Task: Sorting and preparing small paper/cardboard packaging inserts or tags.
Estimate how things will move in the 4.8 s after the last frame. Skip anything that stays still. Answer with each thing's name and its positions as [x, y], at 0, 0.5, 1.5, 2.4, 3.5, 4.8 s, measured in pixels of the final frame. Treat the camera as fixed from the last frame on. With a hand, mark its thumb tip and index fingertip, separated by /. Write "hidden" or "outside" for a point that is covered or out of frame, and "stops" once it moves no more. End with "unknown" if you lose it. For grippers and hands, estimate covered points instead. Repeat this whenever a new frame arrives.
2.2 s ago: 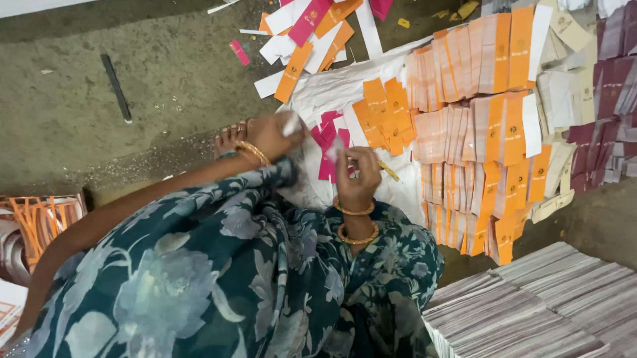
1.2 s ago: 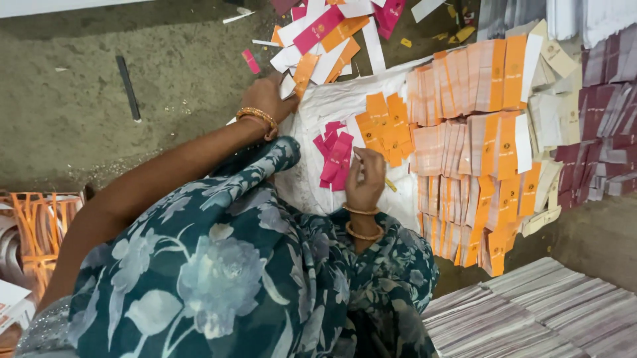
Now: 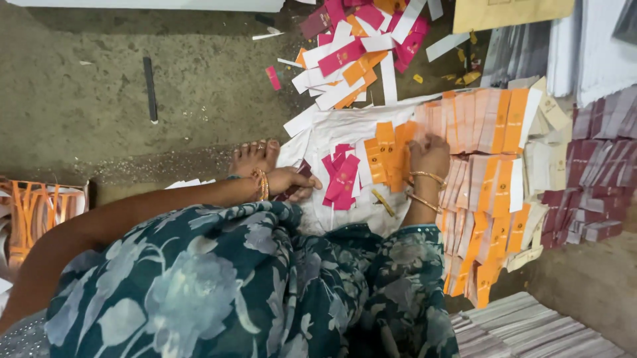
pink paper tag: [340, 58] [337, 66] [350, 180] hidden hidden hidden
orange paper tag: [364, 66] [366, 67] [370, 70] [411, 141] [411, 143] hidden
left hand: [312, 182]/[320, 189] [306, 178]/[275, 141] [311, 183]/[279, 142] [319, 174]/[324, 185] [319, 179]/[324, 189] [296, 170]/[276, 137]
right hand: [413, 141]/[428, 136] [346, 56]/[340, 54] [367, 94]/[367, 85] [420, 173]/[414, 153] [377, 173]/[382, 164] [371, 122]/[373, 111]

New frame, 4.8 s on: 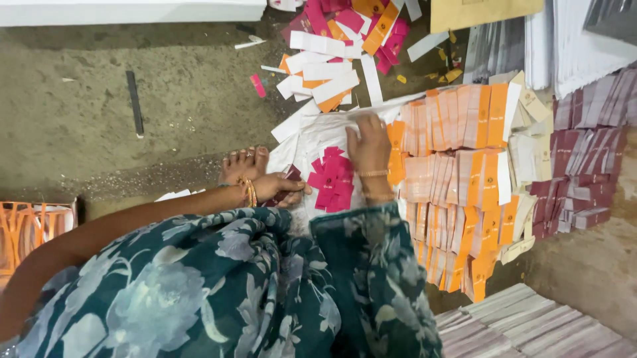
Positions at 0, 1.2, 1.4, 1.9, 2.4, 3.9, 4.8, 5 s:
maroon paper tag: [285, 183] [281, 164] [289, 140] [296, 157] [300, 160] [287, 174] [285, 186] [282, 187]
pink paper tag: hidden [347, 116] [335, 152] [319, 171] [315, 175] [304, 166] [332, 185] [332, 185]
white-backed paper tag: hidden [353, 129] [340, 161] [329, 183] [328, 169] [392, 167] stops
left hand: [280, 179]/[259, 147] [297, 171]/[294, 186] [308, 148]/[310, 154] [313, 164]/[312, 166] [313, 161]/[305, 179] [304, 169]/[308, 175] [304, 177]/[310, 187] [303, 178]/[309, 188]
right hand: [348, 129]/[350, 118] [356, 120]/[358, 111] [347, 150]/[341, 143] [335, 173]/[340, 186] [329, 176]/[334, 175] [399, 186]/[406, 168] [352, 165]/[360, 156] [349, 111]/[349, 103]

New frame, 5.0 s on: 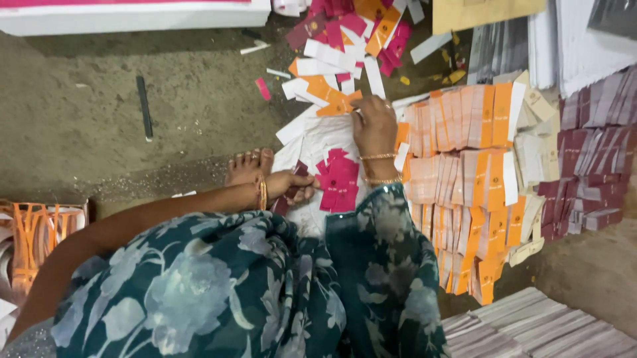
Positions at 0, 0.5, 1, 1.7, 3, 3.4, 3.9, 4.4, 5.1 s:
orange paper tag: [323, 91] [319, 90] [376, 127] [380, 147] hidden hidden hidden hidden hidden
orange paper tag: [338, 104] [325, 112] [348, 130] [353, 130] hidden hidden hidden hidden hidden
orange paper tag: hidden hidden [316, 80] [316, 80] [322, 75] [351, 99] [375, 141] [371, 147] hidden
orange paper tag: hidden hidden [311, 88] [311, 88] [311, 88] [311, 88] [311, 88] [309, 87] [414, 129]
left hand: [311, 178]/[317, 187] [300, 184]/[262, 150] [311, 175]/[317, 185] [312, 177]/[319, 185] [298, 186]/[264, 152] [308, 179]/[314, 190] [309, 176]/[314, 186] [294, 187]/[260, 151] [309, 178]/[315, 189]
right hand: [355, 109]/[356, 101] [335, 110]/[335, 99] [382, 130]/[383, 126] [332, 138]/[351, 144] [322, 93]/[324, 81] [359, 110]/[361, 103] [382, 132]/[387, 128] [319, 110]/[325, 96] [417, 152]/[421, 143]

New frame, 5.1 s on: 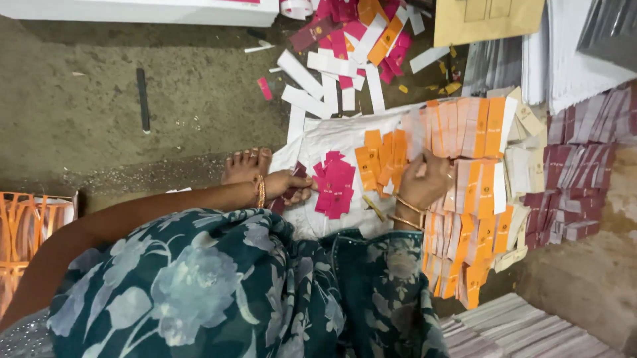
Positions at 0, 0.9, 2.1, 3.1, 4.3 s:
pink paper tag: [305, 101] [296, 102] [348, 134] [331, 173] hidden
left hand: [310, 180]/[315, 190] [306, 185]/[304, 193] [306, 182]/[307, 196] [299, 185]/[261, 152] [269, 176]/[260, 154]
right hand: [416, 157]/[420, 149] [295, 105]/[310, 86] [356, 160]/[353, 153] [326, 111]/[331, 108] [290, 123]/[309, 114]

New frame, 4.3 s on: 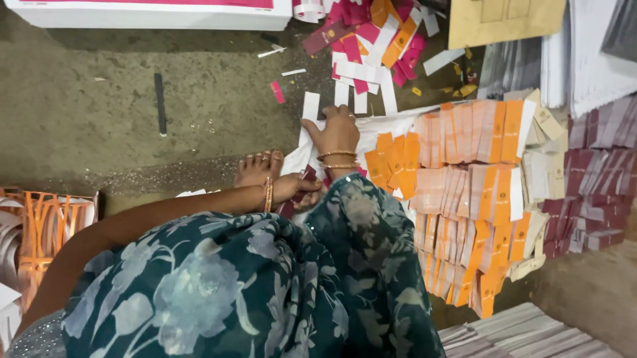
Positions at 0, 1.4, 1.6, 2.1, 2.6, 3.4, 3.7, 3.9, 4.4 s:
pink paper tag: [310, 117] [362, 157] [354, 178] [344, 182] hidden hidden hidden hidden hidden
bunch of pink paper tags: hidden hidden hidden [358, 65] [355, 71] [350, 147] [363, 180] [349, 187] [344, 176]
left hand: [282, 176]/[275, 153] [320, 182]/[325, 194] [318, 178]/[323, 187] [316, 178]/[320, 188] [314, 180]/[318, 191] [318, 175]/[325, 177] [317, 175]/[324, 173] [317, 178]/[323, 176] [321, 182]/[328, 183]
right hand: [306, 123]/[325, 114] [352, 165]/[361, 164] [350, 189]/[352, 184] [356, 184]/[347, 175] [371, 88]/[370, 67] [357, 169]/[359, 165] [364, 201]/[365, 196] [358, 203]/[361, 199] [355, 94]/[367, 88]

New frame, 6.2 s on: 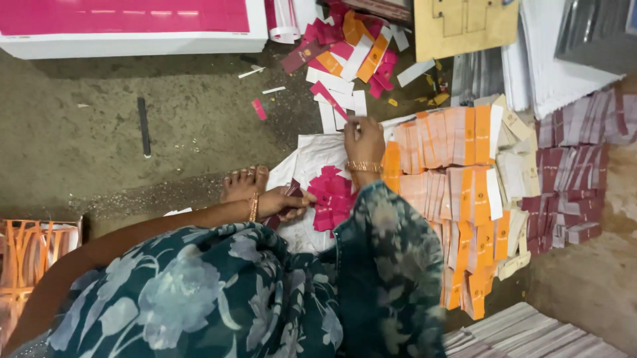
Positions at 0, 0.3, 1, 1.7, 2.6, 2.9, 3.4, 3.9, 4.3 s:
long pink paper offcut: [329, 100] [328, 100] [221, 143] stops
bunch of orange paper tags: [333, 112] [333, 112] [317, 105] [318, 102] [370, 139] [396, 169] [375, 169] stops
pink paper tag: [359, 102] [359, 102] [359, 102] [359, 102] [359, 102] [359, 102] [359, 102] [357, 113] [372, 109]
left hand: [307, 202]/[314, 202] [268, 195]/[261, 173] [289, 207]/[260, 172] [297, 206]/[291, 195] [277, 197]/[271, 179] [307, 201]/[315, 201] [307, 202]/[316, 203] [267, 202]/[258, 177] [282, 198]/[266, 167]
right hand: [347, 127]/[350, 123] [338, 117]/[342, 111] [303, 122]/[324, 100] [315, 120]/[333, 104] [371, 148]/[374, 142] [399, 180]/[405, 167] [394, 175]/[402, 162] [354, 128]/[368, 111] [373, 118]/[380, 110]

